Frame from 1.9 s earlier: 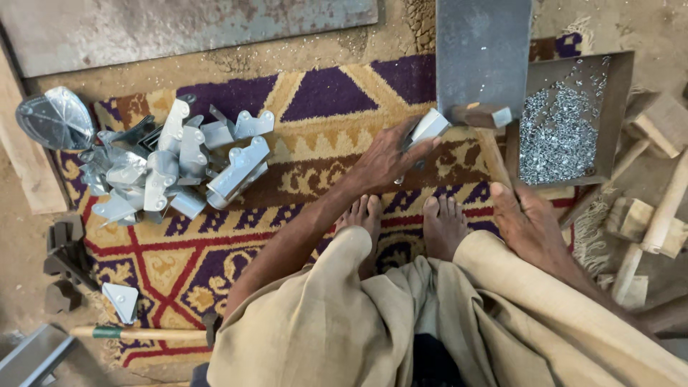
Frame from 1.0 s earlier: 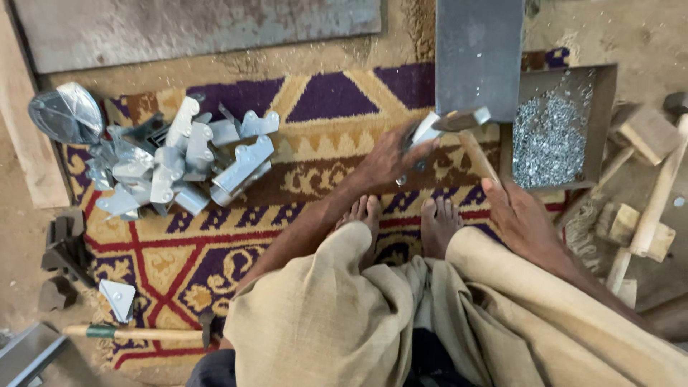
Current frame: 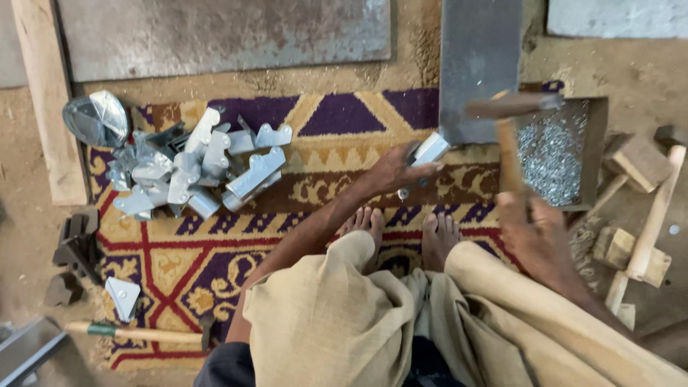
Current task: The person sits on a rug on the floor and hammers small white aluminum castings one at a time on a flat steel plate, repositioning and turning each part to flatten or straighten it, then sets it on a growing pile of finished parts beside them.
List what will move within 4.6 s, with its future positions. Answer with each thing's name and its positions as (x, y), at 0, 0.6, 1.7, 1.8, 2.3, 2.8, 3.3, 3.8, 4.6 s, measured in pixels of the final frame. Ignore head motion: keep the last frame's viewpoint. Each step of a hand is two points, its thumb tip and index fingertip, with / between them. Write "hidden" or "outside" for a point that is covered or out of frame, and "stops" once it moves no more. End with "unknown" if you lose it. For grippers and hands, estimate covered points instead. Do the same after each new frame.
wooden-handled cross-peen hammer: (510, 145) (615, 226) (583, 121) (655, 192) (499, 143) (500, 137) (500, 137) (500, 137) (524, 136)
silver metal bracket: (429, 151) (429, 151) (429, 147) (428, 150) (420, 150) (407, 129) (416, 126) (419, 173) (467, 69)
left hand: (437, 171)/(424, 146) (431, 168)/(425, 146) (434, 165)/(425, 137) (431, 167)/(426, 144) (422, 168)/(416, 137) (425, 120)/(414, 112) (444, 130)/(424, 112) (432, 130)/(430, 150) (481, 83)/(466, 59)
right hand: (512, 199)/(505, 199) (524, 219)/(515, 224) (564, 192)/(538, 210) (578, 210)/(549, 222) (499, 181)/(490, 207) (434, 169)/(444, 147) (440, 156)/(440, 137) (440, 162)/(439, 164) (524, 179)/(517, 204)

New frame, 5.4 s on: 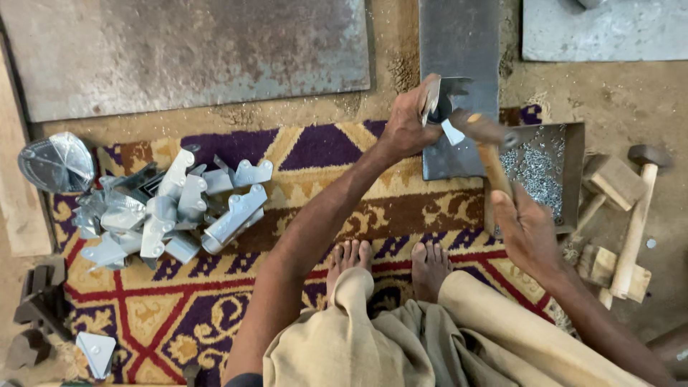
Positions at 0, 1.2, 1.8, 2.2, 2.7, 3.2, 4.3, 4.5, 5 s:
wooden-handled cross-peen hammer: (492, 163) (500, 142) (450, 138) (484, 160) (485, 174) (485, 174) (485, 174) (485, 174) (490, 168)
silver metal bracket: (446, 105) (442, 104) (405, 121) (406, 126) (406, 151) (401, 151) (407, 147) stops
left hand: (460, 118)/(457, 88) (456, 119)/(450, 87) (417, 136)/(408, 103) (416, 142)/(409, 116) (414, 158)/(415, 143) (412, 154)/(413, 148) (416, 159)/(415, 148) (416, 163)/(415, 154) (415, 149)/(414, 148)
right hand: (498, 197)/(490, 200) (502, 185)/(491, 205) (472, 177)/(466, 188) (484, 191)/(468, 214) (504, 226)/(512, 231) (522, 204)/(544, 185) (441, 152)/(456, 127) (439, 155)/(453, 130) (485, 200)/(507, 195)

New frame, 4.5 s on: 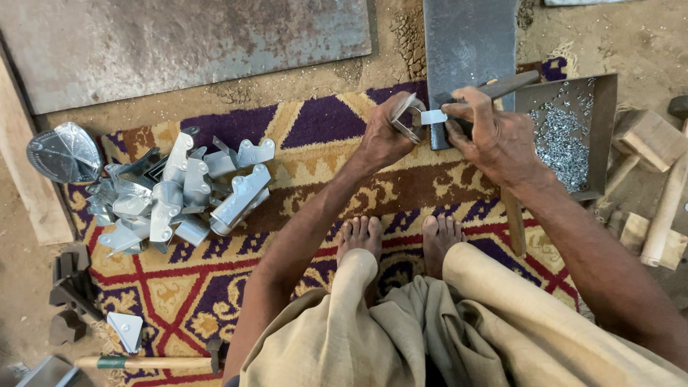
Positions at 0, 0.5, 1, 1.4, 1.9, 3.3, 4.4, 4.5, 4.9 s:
wooden-handled cross-peen hammer: (501, 97) (505, 132) (509, 149) (478, 152) (513, 157) (569, 115) (519, 131) (533, 123) (521, 134)
silver metal bracket: (413, 117) (417, 115) (417, 115) (415, 117) (415, 119) (420, 107) (433, 93) (435, 80) (434, 85)
left hand: (424, 132)/(423, 121) (423, 116)/(422, 115) (426, 128)/(423, 115) (425, 127)/(424, 115) (424, 123)/(423, 116) (426, 122)/(423, 102) (432, 63)/(429, 61) (425, 51)/(426, 55) (422, 60)/(426, 65)
right hand: (449, 121)/(463, 92) (500, 167)/(525, 161) (512, 184)/(506, 195) (497, 186)/(501, 197) (501, 185)/(508, 189) (555, 182)/(541, 201) (521, 177)/(510, 197) (539, 180)/(522, 200) (523, 182)/(523, 196)

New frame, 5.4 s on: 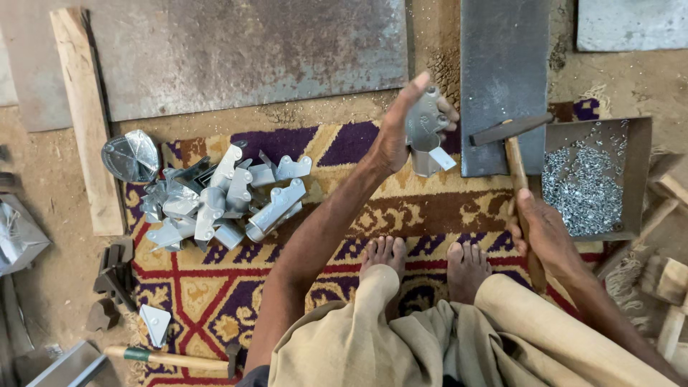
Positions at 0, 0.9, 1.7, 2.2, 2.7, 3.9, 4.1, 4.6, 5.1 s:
silver metal bracket: (426, 127) outside outside (584, 93) stops
silver metal bracket: hidden outside outside outside outside (391, 156) (383, 164) (389, 177) (400, 197)
silver metal bracket: hidden outside outside (581, 58) stops
silver metal bracket: hidden outside outside (621, 12) (621, 12) (621, 12) (621, 12) hidden hidden
left hand: (415, 88)/(440, 93) (379, 144)/(367, 110) (546, 48)/(545, 4) (546, 53)/(544, 6) (546, 49)/outside (387, 167)/(367, 152) (382, 149)/(371, 153) (401, 178)/(392, 157) (416, 208)/(396, 175)
right hand: (526, 193)/(511, 220) (676, 64)/(684, 74) outside outside outside (603, 121)/(607, 118) (599, 156)/(610, 151) (602, 170)/(632, 156) (466, 182)/(487, 147)

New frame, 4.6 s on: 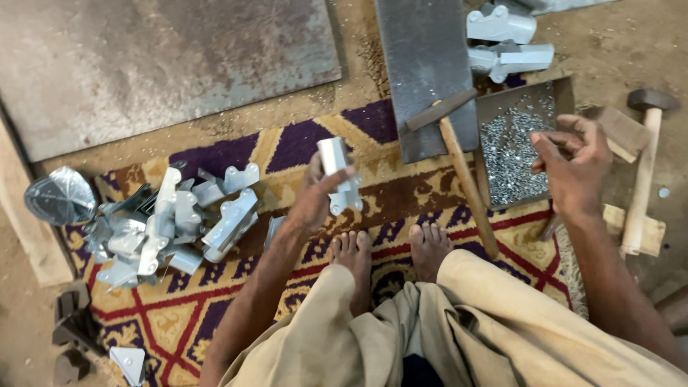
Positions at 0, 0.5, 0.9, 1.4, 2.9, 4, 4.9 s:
silver metal bracket: (339, 174) (354, 192) (353, 194) (367, 198) (440, 233) (439, 219) (393, 177)
left hand: (349, 175)/(340, 153) (369, 202)/(348, 169) (368, 204)/(346, 172) (382, 227)/(353, 161) (423, 229)/(436, 222) (449, 239)/(433, 203) (402, 188)/(389, 165)
right hand: (535, 135)/(560, 118) (413, 168)/(425, 131) (414, 168)/(427, 130) (409, 171)/(437, 119) (491, 149)/(443, 173) (516, 155)/(461, 169) (456, 189)/(484, 169)

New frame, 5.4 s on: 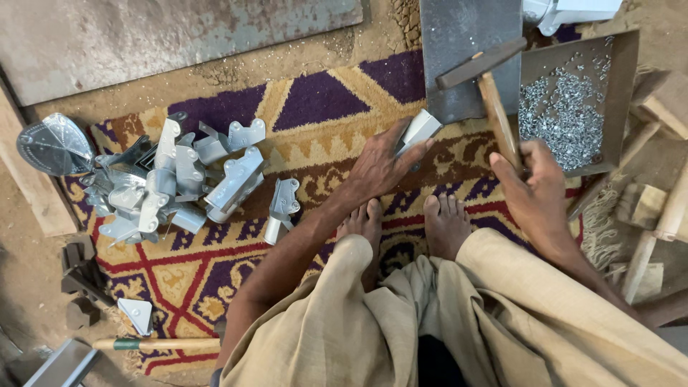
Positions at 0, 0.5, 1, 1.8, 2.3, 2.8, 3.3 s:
wooden-handled cross-peen hammer: (493, 108) (475, 229) (480, 195) (456, 211) (495, 211) (536, 218) (652, 161)
silver metal bracket: (418, 132) (422, 127) (423, 124) (422, 123) (423, 123) (423, 117) (422, 115)
left hand: (427, 147)/(417, 121) (428, 140)/(418, 114) (430, 141)/(417, 108) stops
right hand: (495, 160)/(507, 162) (510, 193)/(506, 190) (511, 185)/(513, 176) (498, 187)/(500, 189) (515, 178)/(518, 166) (535, 171)/(521, 184) (580, 166)/(554, 190)

